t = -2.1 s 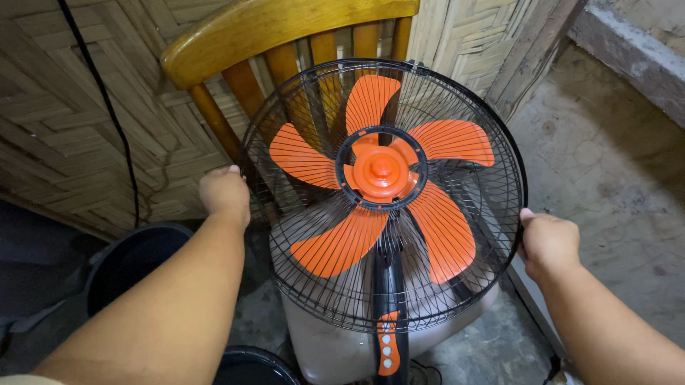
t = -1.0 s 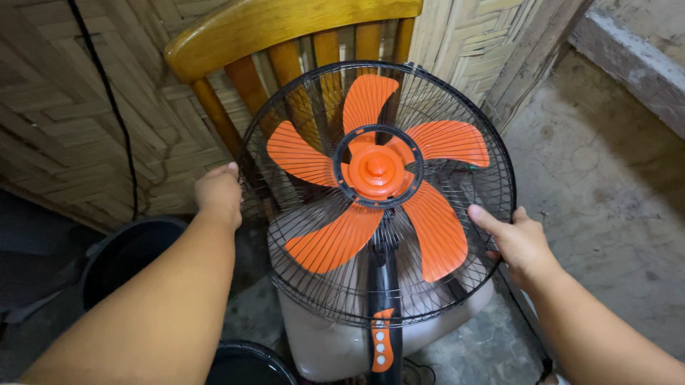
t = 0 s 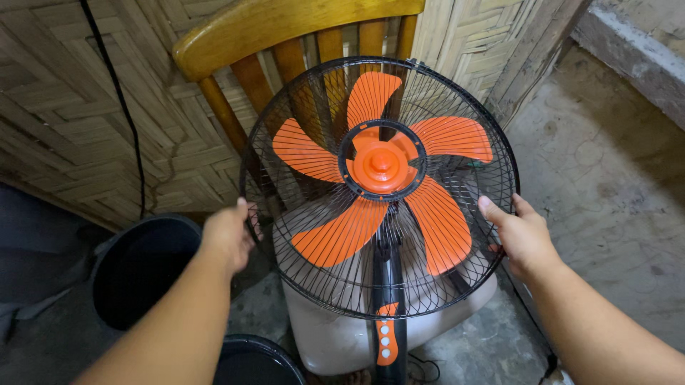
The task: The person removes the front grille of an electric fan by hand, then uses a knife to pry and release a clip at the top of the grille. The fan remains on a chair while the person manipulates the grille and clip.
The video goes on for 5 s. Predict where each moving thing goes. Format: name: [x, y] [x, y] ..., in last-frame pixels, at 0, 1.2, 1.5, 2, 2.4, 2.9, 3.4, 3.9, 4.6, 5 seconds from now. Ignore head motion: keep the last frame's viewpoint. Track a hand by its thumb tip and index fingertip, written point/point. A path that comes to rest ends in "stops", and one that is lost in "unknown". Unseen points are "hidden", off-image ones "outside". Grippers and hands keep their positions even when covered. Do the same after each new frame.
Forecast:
left hand: [241, 201]/[253, 208] [302, 277]/[310, 278] [300, 277]/[306, 274] [253, 219]/[265, 219] [245, 208]/[248, 213] [244, 206]/[249, 206] [246, 193]/[250, 199] [247, 190]/[251, 193] [253, 156]/[260, 159] [257, 135]/[261, 148]
right hand: [483, 200]/[497, 194] [482, 199]/[490, 194] [481, 198]/[492, 193] [480, 201]/[483, 202] [481, 201]/[485, 200] [484, 197]/[483, 201] [489, 200]/[484, 205] [492, 201]/[487, 204] stops

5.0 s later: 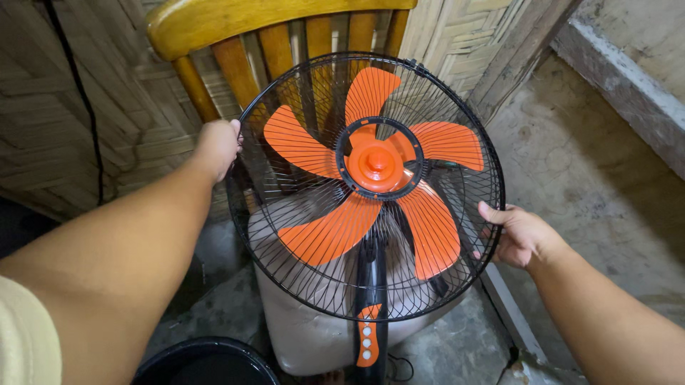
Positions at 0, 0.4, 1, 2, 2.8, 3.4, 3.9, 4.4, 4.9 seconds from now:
black electric fan with orange blades: [376, 165] [375, 167] [378, 169] [389, 171] [388, 174] [388, 174] [391, 174] [393, 177] [387, 179]
left hand: [237, 125]/[242, 139] [240, 122]/[245, 135] [245, 113]/[249, 122] [285, 78]/[290, 83] [302, 57]/[308, 71] [315, 49]/[314, 59] [331, 34]/[324, 50] [346, 31]/[328, 47] [344, 37]/[336, 49]
right hand: [479, 204]/[474, 207] [480, 206]/[473, 207] [487, 208]/[480, 200] [497, 218]/[500, 207] [499, 226]/[500, 209] [501, 226]/[499, 207] [503, 228]/[500, 209] stops

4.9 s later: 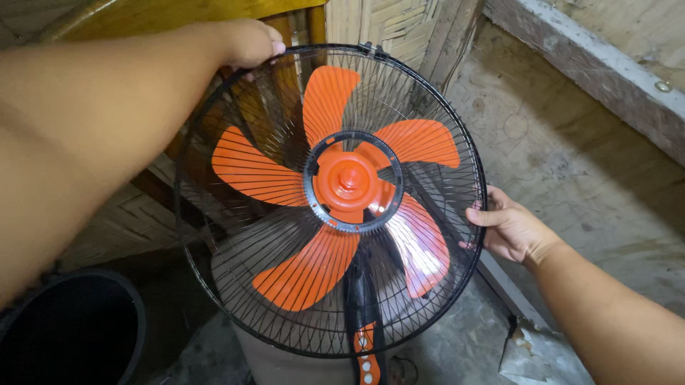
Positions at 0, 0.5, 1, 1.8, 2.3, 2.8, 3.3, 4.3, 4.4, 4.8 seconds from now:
black electric fan with orange blades: [348, 181] [346, 183] [350, 183] [335, 175] [335, 178] [334, 177] [338, 177] [325, 177] stops
left hand: [276, 46]/[271, 60] [281, 43]/[274, 58] [190, 123]/[184, 145] [233, 298]/[245, 299] [268, 316]/[271, 313] [259, 316]/[270, 313] [251, 303]/[260, 302] [197, 200]/[202, 206] [204, 201]/[185, 211] [218, 200]/[180, 216]
right hand: [468, 211]/[464, 188] [468, 212]/[462, 190] [469, 207]/[461, 193] [474, 213]/[459, 217] [464, 241]/[455, 244] [462, 261]/[445, 253] [476, 237]/[459, 235] [459, 153]/[447, 171] [456, 151]/[445, 172] [451, 155]/[448, 174]

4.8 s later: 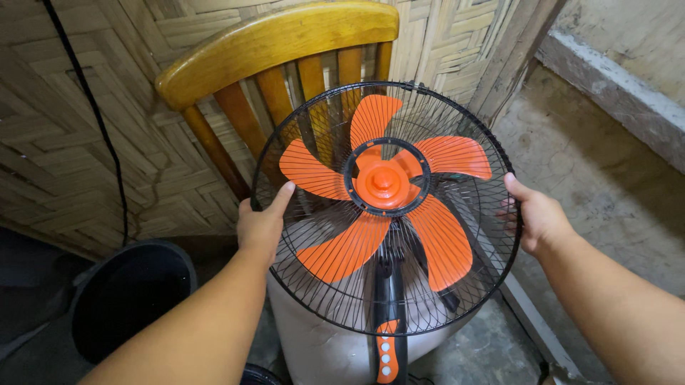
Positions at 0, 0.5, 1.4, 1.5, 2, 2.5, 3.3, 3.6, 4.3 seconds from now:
black-handled knife: [447, 297] [447, 297] [447, 297] [447, 297] [447, 297] [450, 291] [533, 211] [537, 170] [556, 179]
left hand: [291, 188]/[250, 199] [278, 190]/[236, 205] [266, 274]/[281, 272] [281, 292]/[287, 289] [288, 292]/[294, 294] [295, 266]/[267, 277] [251, 216]/[254, 219] [267, 201]/[269, 208] [276, 204]/[265, 208]
right hand: [509, 177]/[503, 195] [523, 194]/[517, 201] [521, 228]/[498, 234] [521, 246]/[501, 247] [510, 278]/[498, 273] [458, 295]/[455, 291] [538, 235]/[536, 240] [528, 184]/[497, 200] [536, 184]/[499, 198]

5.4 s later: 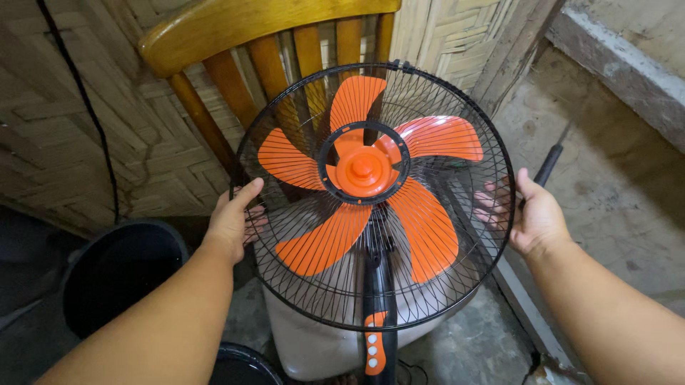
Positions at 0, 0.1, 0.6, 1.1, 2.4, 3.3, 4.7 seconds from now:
black electric fan with orange blades: [362, 171] [362, 169] [371, 170] [376, 168] [425, 219] [509, 162] [545, 183]
black-handled knife: [558, 149] [557, 145] [551, 146] [566, 142] outside hidden outside
left hand: [259, 182]/[251, 188] [258, 181]/[250, 187] [263, 179]/[249, 181] [264, 177]/[248, 176] [221, 253]/[195, 224] [221, 218]/[178, 163] [257, 234]/[212, 166]
right hand: [521, 170]/[497, 179] [524, 169]/[495, 179] [527, 176]/[495, 193] [540, 176]/[508, 187] outside/[630, 231] outside outside

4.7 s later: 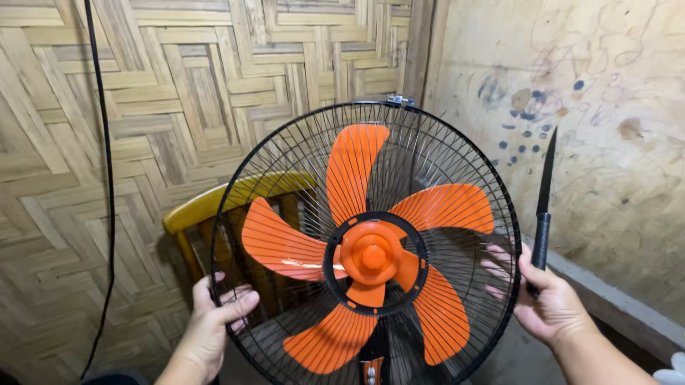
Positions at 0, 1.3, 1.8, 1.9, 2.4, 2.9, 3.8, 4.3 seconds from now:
black-handled knife: [544, 212] [532, 207] [529, 191] [531, 190] [525, 189] [509, 134] [488, 134] [499, 134]
left hand: [254, 295]/[227, 273] [255, 287]/[240, 270] [257, 288]/[240, 270] [256, 288]/[239, 270] [255, 282]/[235, 263] [255, 279]/[236, 262] [252, 290]/[258, 316] [258, 298]/[282, 305]
right hand: [524, 256]/[505, 239] [523, 240]/[501, 233] [517, 227]/[500, 229] [516, 227]/[500, 229] [513, 226]/[495, 229] [500, 177]/[490, 174] [489, 177]/[480, 179] [501, 175]/[485, 179]

